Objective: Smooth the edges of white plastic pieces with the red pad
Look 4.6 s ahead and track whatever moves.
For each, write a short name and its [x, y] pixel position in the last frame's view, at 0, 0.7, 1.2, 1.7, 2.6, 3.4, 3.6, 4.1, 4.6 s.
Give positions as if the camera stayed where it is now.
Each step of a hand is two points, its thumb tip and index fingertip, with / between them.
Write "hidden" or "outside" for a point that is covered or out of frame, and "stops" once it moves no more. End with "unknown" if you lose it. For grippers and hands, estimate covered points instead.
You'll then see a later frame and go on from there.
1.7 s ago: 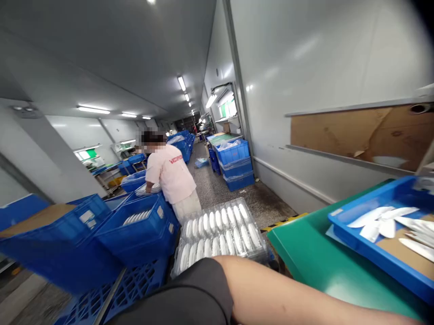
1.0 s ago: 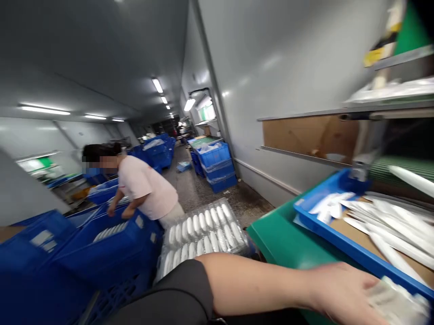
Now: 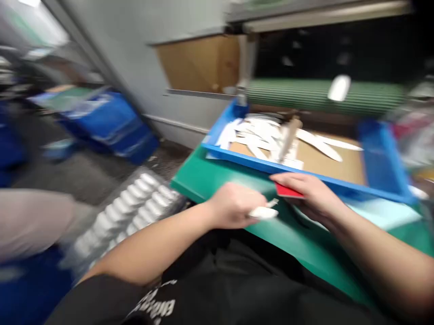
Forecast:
stack of white plastic pieces: [262, 213] [283, 218] [252, 203] [240, 235] [233, 210] [241, 213] [242, 207] [241, 206] [245, 201]
red square pad: hidden [320, 220] [314, 203] [295, 152] hidden [271, 209] [268, 214] [271, 207] [294, 193]
white oval plastic piece: hidden hidden hidden hidden [258, 198] [255, 212] [252, 216] [249, 215] [251, 209]
left hand: [292, 232]/[290, 227] [289, 215]/[287, 215] [268, 192]/[264, 196] [260, 231]/[254, 222] [245, 196]/[245, 199] [255, 217]/[248, 206] [257, 213]/[247, 207] [256, 213]/[244, 211] [257, 208]/[251, 206]

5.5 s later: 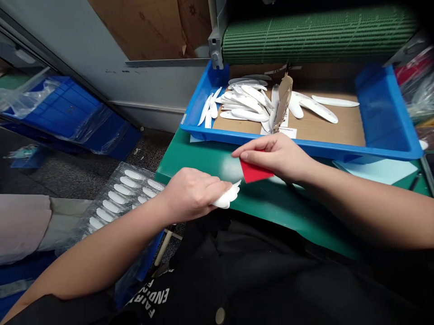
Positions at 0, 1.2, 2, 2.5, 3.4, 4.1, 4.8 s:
stack of white plastic pieces: [224, 197] [214, 232] [201, 201] [202, 204] [215, 210] [201, 204] [200, 239]
red square pad: [256, 169] hidden [222, 174] [244, 171] [243, 165] [245, 175] [234, 189]
left hand: [221, 192]/[229, 191] [225, 242]/[225, 219] [213, 193]/[212, 177] [215, 208]/[208, 207] [205, 203]/[221, 195] [204, 204]/[214, 195] [203, 240]/[217, 224]
right hand: [238, 158]/[233, 159] [251, 110]/[255, 105] [218, 183]/[215, 182] [228, 159]/[225, 162] [232, 165]/[229, 165] [233, 166]/[227, 168] [216, 186]/[222, 188]

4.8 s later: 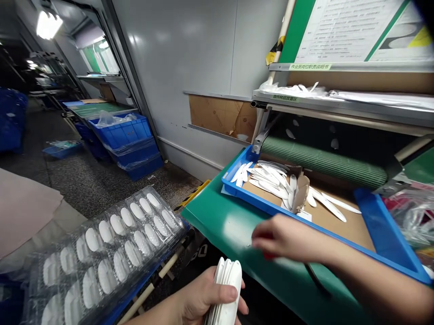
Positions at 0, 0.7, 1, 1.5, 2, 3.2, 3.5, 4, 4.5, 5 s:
stack of white plastic pieces: [224, 292] [222, 289] [218, 258] [225, 242] [227, 245] [244, 239] [248, 241] stops
red square pad: [268, 247] [281, 216] [287, 203] [248, 259] [260, 253] [273, 235] [274, 231] [276, 228] [274, 223] [272, 225]
white oval plastic piece: hidden hidden [260, 190] [238, 238] [240, 251] hidden hidden hidden hidden hidden
left hand: [235, 290]/[239, 283] [229, 300]/[234, 282] [228, 245]/[228, 239] [239, 232]/[233, 226] [240, 247]/[234, 238] [244, 238]/[248, 237] [248, 237]/[253, 234] [246, 233]/[252, 234] [247, 232]/[252, 233] [243, 232]/[247, 234]
right hand: [253, 238]/[255, 242] [275, 171]/[276, 174] [275, 194]/[278, 201] [245, 269]/[251, 283] [247, 245]/[253, 255] [266, 214]/[260, 217] [267, 214]/[260, 214] [266, 211]/[259, 214] [266, 214]/[262, 216] [268, 215]/[262, 217]

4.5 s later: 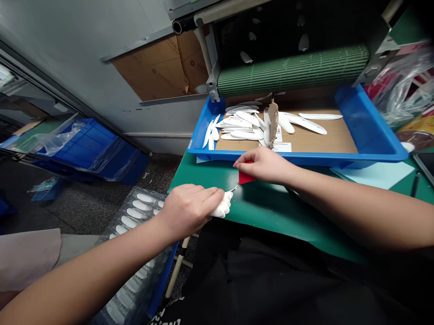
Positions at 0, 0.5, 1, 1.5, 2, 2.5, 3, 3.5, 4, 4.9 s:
stack of white plastic pieces: [221, 206] [219, 206] [216, 208] [215, 208] [215, 211] [222, 216] [213, 216] [218, 242] [215, 272] [210, 213]
red square pad: [246, 174] [244, 177] [245, 183] [240, 191] [241, 187] [237, 190] [241, 202] [239, 208] [239, 197] [241, 177]
white oval plastic piece: hidden hidden hidden hidden hidden hidden [224, 218] [224, 245] hidden hidden
left hand: [215, 199]/[222, 196] [211, 200]/[218, 200] [203, 202]/[213, 204] [199, 204]/[212, 205] [202, 205]/[210, 208] [207, 206]/[214, 208] [227, 216]/[221, 207] [226, 236]/[228, 221] [212, 319]/[235, 268] [215, 202]/[222, 197]
right hand: [235, 169]/[234, 172] [237, 170]/[234, 174] [230, 184]/[232, 186] [229, 199]/[228, 201] [226, 185]/[227, 185] [232, 187]/[230, 189] [223, 205]/[233, 204] [222, 209]/[237, 209] [250, 138]/[253, 133] [238, 184]/[237, 188]

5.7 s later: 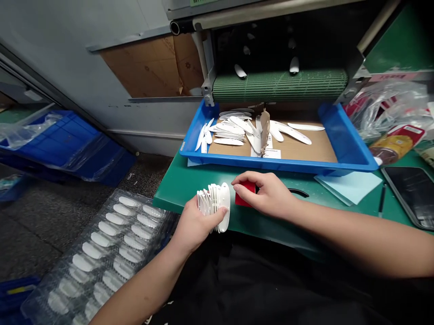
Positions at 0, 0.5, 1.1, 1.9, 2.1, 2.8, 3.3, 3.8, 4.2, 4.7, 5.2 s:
stack of white plastic pieces: [213, 205] [219, 197] [226, 201] [223, 212] [222, 208] [212, 199] [221, 216] [213, 218] [199, 220] [195, 205] [218, 228]
red square pad: [245, 193] [249, 191] [249, 180] [246, 189] [250, 189] [243, 200] [245, 204] [244, 200] [243, 197] [241, 192] [239, 196]
white oval plastic piece: [224, 207] [229, 197] hidden hidden hidden [222, 202] [230, 216] hidden hidden hidden hidden
white oval plastic piece: hidden hidden hidden hidden hidden hidden hidden hidden hidden [208, 188] [234, 240]
left hand: [227, 207]/[218, 200] [229, 201]/[221, 195] [221, 199]/[230, 195] [214, 205]/[229, 202] [213, 201]/[226, 201] [220, 203]/[215, 194] [231, 216]/[229, 204] [219, 208]/[220, 204] [204, 208]/[209, 203] [200, 195]/[203, 187] [234, 237]/[235, 216]
right hand: [236, 190]/[233, 191] [234, 184]/[239, 188] [240, 169]/[242, 173] [235, 178]/[236, 182] [235, 178]/[236, 181] [230, 194]/[234, 198] [230, 197]/[236, 204] [237, 132]/[241, 132] [234, 129]/[238, 127] [226, 192]/[233, 195] [247, 215]/[245, 217]

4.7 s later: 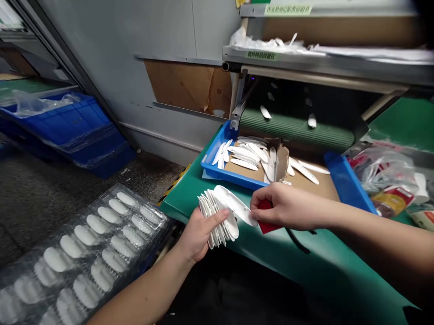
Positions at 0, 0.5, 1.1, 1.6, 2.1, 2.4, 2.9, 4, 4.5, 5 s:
stack of white plastic pieces: [217, 218] [236, 247] [227, 219] [228, 221] [243, 236] [242, 235] [238, 234] [236, 234] [239, 241] [238, 239]
red square pad: [269, 217] [263, 220] [257, 223] [272, 212] [269, 207] [267, 211] [268, 223] [271, 221] [270, 211] [267, 215]
white oval plastic piece: [235, 205] [255, 264] [243, 221] [240, 219] hidden hidden hidden hidden hidden hidden
left hand: [227, 210]/[224, 202] [255, 260]/[251, 239] [243, 225]/[233, 213] [235, 229]/[231, 218] [241, 231]/[245, 227] [236, 226]/[243, 225] [233, 226]/[237, 225] [232, 230]/[241, 227] [230, 226]/[241, 230] [228, 224]/[239, 226]
right hand: [254, 213]/[259, 217] [268, 241]/[276, 241] [245, 217]/[252, 225] [259, 205]/[260, 212] [260, 200]/[259, 202] [259, 208]/[259, 208] [259, 208]/[256, 208] [261, 203]/[255, 204] [258, 204]/[256, 207] [255, 214]/[255, 214]

